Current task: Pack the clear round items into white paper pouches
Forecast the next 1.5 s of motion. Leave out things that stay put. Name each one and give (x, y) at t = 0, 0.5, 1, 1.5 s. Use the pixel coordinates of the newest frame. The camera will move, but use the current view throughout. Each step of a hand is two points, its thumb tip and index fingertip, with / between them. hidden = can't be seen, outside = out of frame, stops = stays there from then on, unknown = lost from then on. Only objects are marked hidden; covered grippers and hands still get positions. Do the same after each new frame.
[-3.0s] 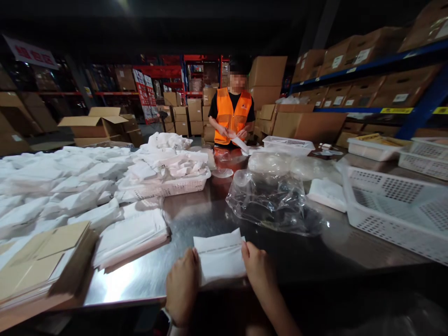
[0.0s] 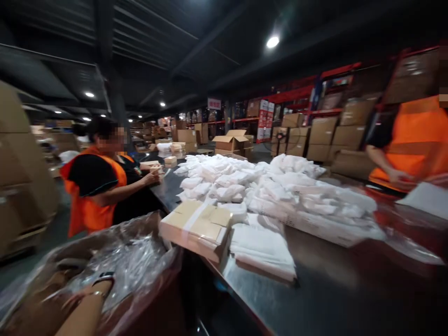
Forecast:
clear round plastic item: hidden hidden outside (329, 249)

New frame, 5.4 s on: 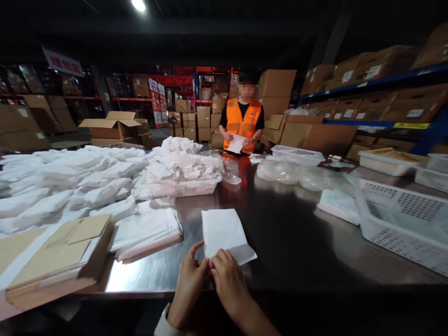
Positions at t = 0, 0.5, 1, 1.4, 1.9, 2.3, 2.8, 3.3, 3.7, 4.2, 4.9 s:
white paper pouch: (225, 235) (225, 243) (226, 256) (223, 257) (223, 255) (221, 247) (223, 230) (225, 252) (224, 243) (223, 250) (222, 252)
right hand: (216, 269)/(209, 271) (342, 302)/(317, 291) (331, 299)/(325, 276) (241, 253)/(223, 245) (246, 271)/(232, 271) (237, 278)/(226, 250) (248, 222)/(233, 230) (246, 271)/(233, 277) (253, 252)/(245, 258) (248, 241)/(247, 256) (248, 243)/(245, 251)

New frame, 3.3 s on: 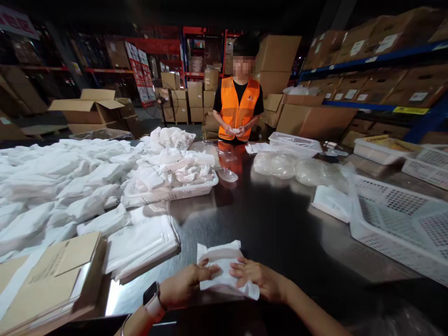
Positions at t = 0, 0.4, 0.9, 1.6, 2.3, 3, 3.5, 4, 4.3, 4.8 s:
white paper pouch: (224, 269) (222, 258) (222, 263) (221, 264) (230, 263) (234, 260) (242, 259) (252, 284) (245, 283) (241, 279)
left hand: (216, 289)/(224, 290) (197, 270)/(204, 278) (197, 259)/(200, 270) (195, 265)/(198, 276) (203, 273)/(210, 262) (224, 240)/(229, 243) (221, 245)/(236, 243) (254, 318)/(258, 319) (220, 295)/(224, 304) (222, 305)/(223, 304)
right hand: (245, 286)/(232, 292) (252, 269)/(244, 271) (247, 254)/(245, 263) (247, 256)/(243, 257) (254, 257)/(248, 258) (253, 244)/(249, 254) (267, 254)/(262, 258) (293, 292)/(289, 294) (299, 294)/(298, 295) (276, 326)/(258, 312)

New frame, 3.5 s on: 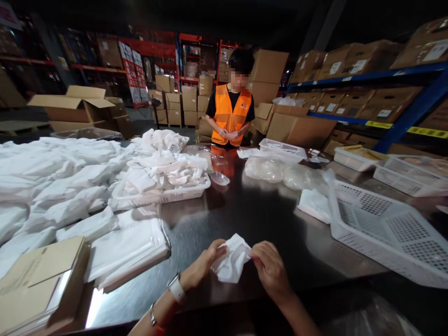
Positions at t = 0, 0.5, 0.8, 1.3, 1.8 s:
white paper pouch: (232, 259) (241, 283) (234, 283) (231, 279) (228, 272)
left hand: (212, 246)/(227, 243) (243, 316)/(247, 317) (210, 295)/(214, 305) (212, 306)/(213, 304) (204, 266)/(207, 277)
right hand: (255, 252)/(251, 257) (279, 289)/(275, 291) (285, 290)/(283, 291) (263, 322)/(246, 311) (244, 261)/(244, 262)

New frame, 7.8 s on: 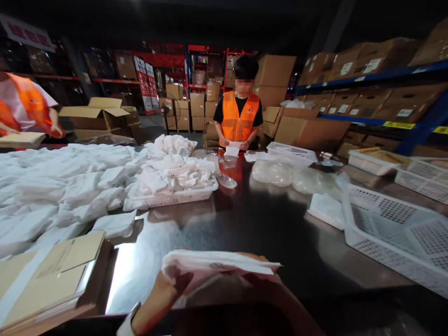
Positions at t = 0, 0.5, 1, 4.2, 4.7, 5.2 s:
large clear plastic bag: hidden hidden hidden (156, 235) (226, 252) (217, 252)
stack of flat white pouches: (218, 268) (221, 259) (218, 243) hidden hidden hidden
left hand: (193, 272)/(189, 255) (204, 263)/(206, 254) (201, 237)/(200, 235) (99, 283)/(127, 266) (182, 274)/(201, 264) (223, 293)/(225, 269)

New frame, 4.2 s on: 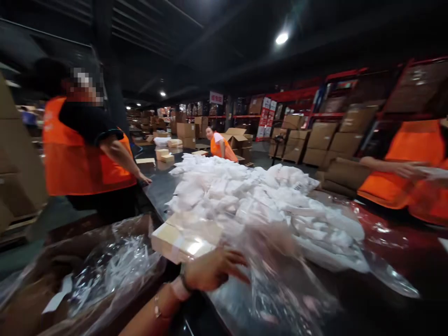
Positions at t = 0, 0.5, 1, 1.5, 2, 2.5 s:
large clear plastic bag: (277, 278) outside outside outside outside outside
left hand: (224, 277)/(244, 284) outside outside outside outside outside

